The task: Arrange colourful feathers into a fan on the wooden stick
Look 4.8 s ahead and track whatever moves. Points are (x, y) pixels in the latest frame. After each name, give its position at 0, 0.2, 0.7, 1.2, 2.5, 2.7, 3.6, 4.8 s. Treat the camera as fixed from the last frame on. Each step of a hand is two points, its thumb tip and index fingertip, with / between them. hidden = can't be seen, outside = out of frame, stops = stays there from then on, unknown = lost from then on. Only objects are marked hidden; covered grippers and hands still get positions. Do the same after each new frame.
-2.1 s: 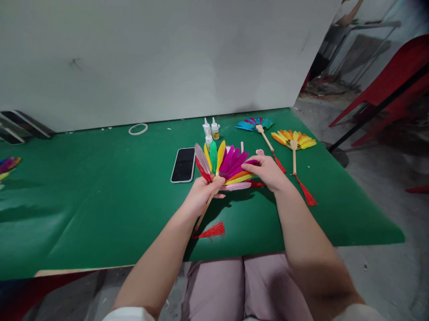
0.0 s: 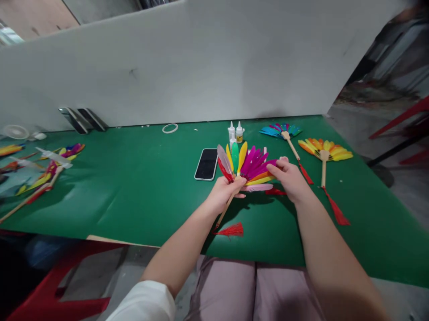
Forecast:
multicoloured feather fan with wooden handle and red tassel: (241, 174) (240, 173) (242, 174) (245, 177) (243, 176) (243, 176) (241, 174) (232, 151)
left hand: (247, 180)/(246, 179) (247, 180)/(245, 178) (247, 181)/(246, 178) (250, 185)/(250, 183) (249, 184)/(249, 182) (249, 184)/(249, 182) (246, 180)/(246, 178) (234, 160)/(234, 156)
right hand: (266, 165)/(264, 169) (269, 163)/(266, 171) (265, 166)/(261, 169) (267, 166)/(263, 166) (265, 169)/(265, 171) (266, 169)/(265, 171) (269, 163)/(266, 161) (223, 178)/(233, 149)

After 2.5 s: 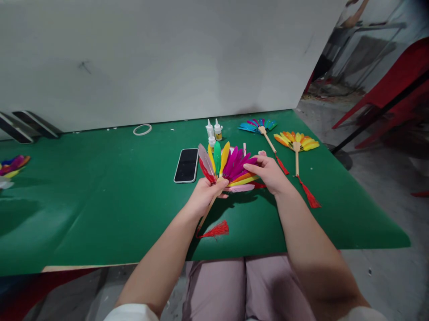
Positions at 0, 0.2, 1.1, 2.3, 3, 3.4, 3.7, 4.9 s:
multicoloured feather fan with wooden handle and red tassel: (223, 174) (223, 174) (221, 172) (206, 150) (226, 149) (216, 164) (215, 168) (217, 170)
left hand: (229, 181)/(230, 180) (229, 181)/(230, 179) (226, 178)/(227, 176) (210, 159)/(211, 155) (189, 163)/(172, 147) (195, 165)/(197, 163) (193, 164)/(194, 163) (202, 169)/(195, 158)
right hand: (244, 165)/(244, 167) (244, 165)/(244, 167) (247, 159)/(245, 157) (198, 180)/(207, 148) (227, 151)/(225, 154) (216, 168)/(217, 169) (215, 173)/(216, 173) (216, 172)/(218, 174)

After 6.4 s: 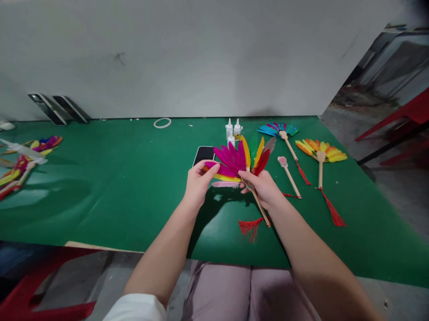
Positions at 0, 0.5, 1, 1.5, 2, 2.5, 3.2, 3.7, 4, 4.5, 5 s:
multicoloured feather fan with wooden handle and red tassel: (240, 170) (239, 172) (238, 174) (238, 172) (236, 172) (236, 172) (248, 156) (240, 157) (237, 159) stops
left hand: (219, 167)/(217, 164) (219, 166)/(218, 164) (222, 168)/(210, 150) (215, 163)/(209, 151) (218, 165)/(208, 151) (214, 163)/(207, 150) (211, 161)/(210, 152) (206, 159)/(210, 152) (212, 160)/(220, 158) (229, 171)/(231, 169) (222, 166)/(222, 168)
right hand: (239, 172)/(237, 171) (236, 174)/(237, 176) (235, 176)/(237, 178) (236, 174)/(237, 175) (235, 175)/(235, 177) (235, 176)/(235, 176) (246, 168)/(248, 160) (238, 168)/(236, 169) (236, 170)/(233, 171) (237, 171)/(236, 176) (235, 172)/(233, 175)

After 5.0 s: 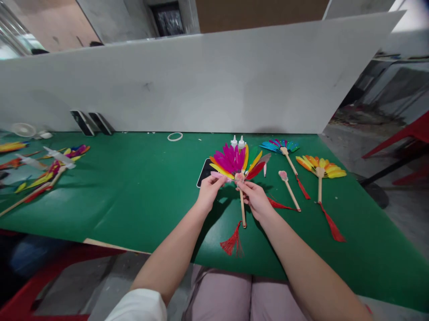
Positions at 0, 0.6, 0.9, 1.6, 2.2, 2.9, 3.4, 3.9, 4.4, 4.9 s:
multicoloured feather fan with wooden handle and red tassel: (239, 172) (229, 178) (227, 180) (228, 181) (229, 181) (231, 179) stops
left hand: (226, 176)/(226, 178) (197, 162)/(201, 158) (215, 165)/(212, 156) (221, 170)/(220, 165) (223, 171)/(223, 166) (215, 164)/(216, 161) (218, 165)/(218, 159) (222, 164)/(222, 155) stops
right hand: (237, 183)/(236, 185) (232, 189)/(233, 193) (231, 192)/(231, 194) (230, 188)/(228, 191) (231, 188)/(229, 191) (233, 185)/(230, 188) stops

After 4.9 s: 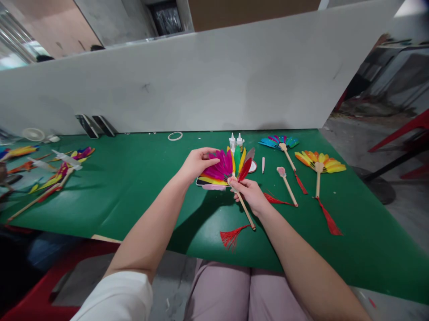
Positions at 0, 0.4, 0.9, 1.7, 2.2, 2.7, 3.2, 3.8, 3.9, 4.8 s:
magenta feather: hidden hidden hidden hidden hidden hidden hidden (214, 170) (215, 170) (235, 202)
left hand: (221, 160)/(221, 152) (217, 161)/(216, 151) (220, 164)/(219, 155) (220, 166)/(218, 154) (221, 166)/(221, 157) (205, 128)/(224, 138) (203, 128)/(223, 138) (209, 165)/(207, 165) (208, 166)/(206, 166) (231, 185)/(234, 178)

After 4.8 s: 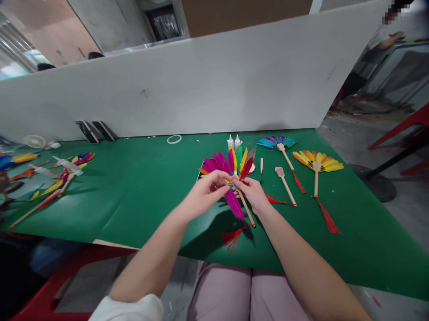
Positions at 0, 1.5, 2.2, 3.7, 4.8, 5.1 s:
multicoloured feather fan with wooden handle and red tassel: (231, 174) (232, 171) (220, 161) (230, 172) stops
magenta feather: (233, 203) (232, 171) (244, 174) (249, 145) (243, 156) (243, 157)
left hand: (229, 187)/(231, 180) (235, 183)/(239, 178) (223, 167)/(226, 166) (231, 180)/(234, 180) stops
right hand: (233, 179)/(233, 182) (236, 181)/(236, 181) (246, 180)/(242, 173) (253, 139)/(252, 138) (243, 150)/(245, 154) (242, 150)/(245, 156)

